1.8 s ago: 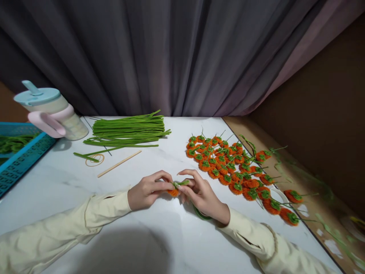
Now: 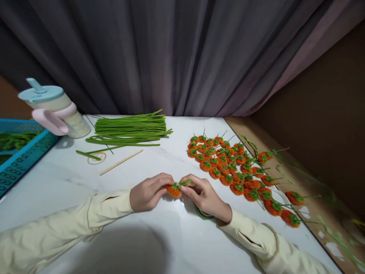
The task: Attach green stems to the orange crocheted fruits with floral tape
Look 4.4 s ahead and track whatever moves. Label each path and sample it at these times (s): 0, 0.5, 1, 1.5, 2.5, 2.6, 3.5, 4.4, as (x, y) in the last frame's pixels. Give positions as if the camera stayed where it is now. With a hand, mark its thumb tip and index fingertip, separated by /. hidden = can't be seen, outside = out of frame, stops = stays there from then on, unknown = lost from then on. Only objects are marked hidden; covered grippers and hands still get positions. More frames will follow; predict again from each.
orange crocheted fruit with green stem: (174, 190) (175, 192) (175, 192) (174, 192) (169, 178) (167, 177) (166, 180) (166, 181)
left hand: (166, 188)/(175, 186) (164, 189)/(177, 189) (164, 188)/(177, 187) (162, 188)/(177, 187) (165, 180)/(173, 174) (164, 178)/(172, 170) (173, 191)/(173, 195) (171, 193)/(172, 198)
right hand: (180, 187)/(180, 189) (180, 187)/(180, 189) (180, 187)/(179, 190) (181, 188)/(179, 191) (184, 182)/(188, 174) (183, 184)/(187, 175) (177, 195)/(180, 191) (176, 197)/(180, 192)

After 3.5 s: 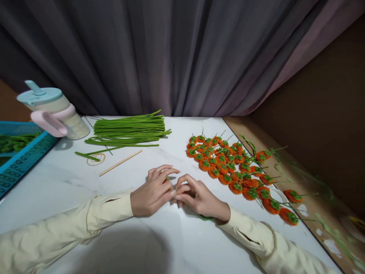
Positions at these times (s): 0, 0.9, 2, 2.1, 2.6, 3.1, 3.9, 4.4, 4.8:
right hand: (175, 195)/(178, 191) (174, 197)/(179, 192) (173, 200)/(174, 204) (173, 200)/(173, 205) (174, 200)/(177, 212) (173, 200)/(175, 211) (173, 204)/(179, 215) (174, 201)/(177, 215) (174, 202)/(175, 215)

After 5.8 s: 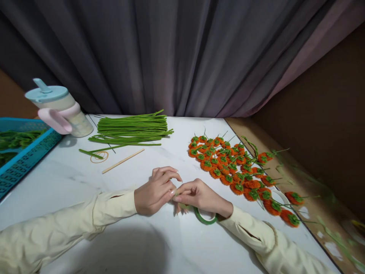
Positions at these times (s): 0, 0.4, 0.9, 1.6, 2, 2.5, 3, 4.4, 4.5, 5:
small pale green tape scrap: hidden hidden hidden hidden hidden hidden (177, 188) (285, 239) (344, 269) outside
left hand: (172, 190)/(175, 195) (173, 191)/(177, 194) (172, 193)/(174, 197) (170, 182)/(173, 187) (168, 184)/(173, 187) (162, 182)/(176, 186) (163, 189)/(178, 187) (164, 185)/(175, 187) (165, 185)/(175, 187) (171, 187)/(175, 191)
right hand: (175, 199)/(172, 204) (174, 199)/(169, 202) (175, 202)/(173, 207) (172, 203)/(174, 213) (174, 201)/(167, 199) (175, 198)/(177, 184) (178, 190)/(180, 183) (299, 243)/(298, 248) (351, 272)/(343, 270) outside

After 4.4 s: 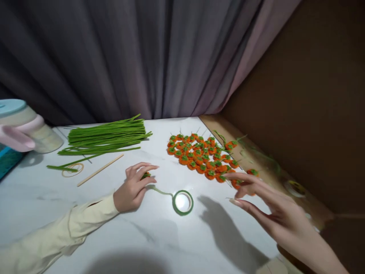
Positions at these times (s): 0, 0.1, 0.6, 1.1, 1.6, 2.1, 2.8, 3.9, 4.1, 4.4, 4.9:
orange crocheted fruit with green stem: (146, 177) (146, 177) (149, 180) (151, 182) (150, 184) (150, 183) (149, 184) (145, 178) (144, 172) (144, 165) (146, 167)
small pale green tape scrap: (233, 200) (272, 212) (324, 227) (313, 222) (321, 226) (321, 226) (324, 227) hidden hidden hidden hidden
left hand: (143, 184)/(155, 183) (145, 183)/(155, 184) (151, 184)/(155, 187) (154, 185)/(155, 187) (150, 184)/(153, 185) (149, 183)/(153, 185) (149, 183)/(153, 185) (144, 185)/(152, 175) (146, 177)/(150, 169) (150, 166)/(149, 163) (148, 170)/(153, 162)
right hand: (239, 200)/(241, 204) (273, 211)/(273, 214) (320, 228)/(327, 233) (314, 225)/(318, 223) (323, 226)/(327, 226) (326, 226)/(324, 226) (334, 229)/(315, 223) (164, 203)/(165, 196) (155, 192)/(153, 194) (149, 179)/(151, 183) (151, 168)/(152, 174)

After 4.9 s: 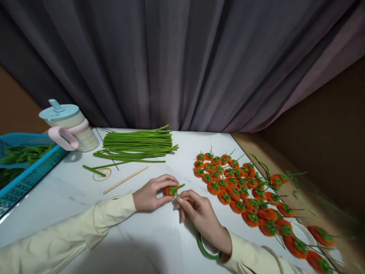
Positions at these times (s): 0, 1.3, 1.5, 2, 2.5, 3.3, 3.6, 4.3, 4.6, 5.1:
orange crocheted fruit with green stem: (171, 191) (173, 198) (173, 197) (173, 198) (173, 203) (173, 201) (173, 201) (173, 204) (173, 207) (169, 212)
left hand: (174, 196)/(180, 187) (173, 205)/(180, 194) (172, 206)/(182, 198) (171, 206)/(181, 199) (171, 209)/(180, 201) (171, 210)/(181, 202) (171, 211)/(181, 201) (172, 208)/(180, 202) (174, 202)/(174, 202) (172, 201)/(172, 205)
right hand: (179, 197)/(178, 203) (178, 198)/(180, 205) (179, 197)/(181, 204) (179, 198)/(180, 203) (179, 199)/(182, 199) (178, 200)/(181, 199) (179, 201)/(182, 200) (179, 202)/(182, 200) (179, 204)/(182, 202) (176, 211)/(176, 208)

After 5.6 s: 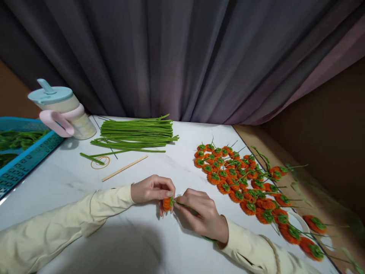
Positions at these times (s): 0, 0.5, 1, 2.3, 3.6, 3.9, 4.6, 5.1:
left hand: (173, 193)/(172, 199) (171, 204)/(173, 198) (172, 197)/(173, 195) (171, 200)/(171, 200) (174, 199)/(172, 197) (172, 194)/(171, 196) (169, 192)/(171, 195) (172, 189)/(173, 197)
right hand: (180, 205)/(172, 206) (175, 205)/(177, 205) (177, 203)/(178, 200) (184, 208)/(175, 210) (184, 210)/(175, 211) (181, 210)/(174, 207) (182, 211)/(173, 203) (177, 202)/(179, 207)

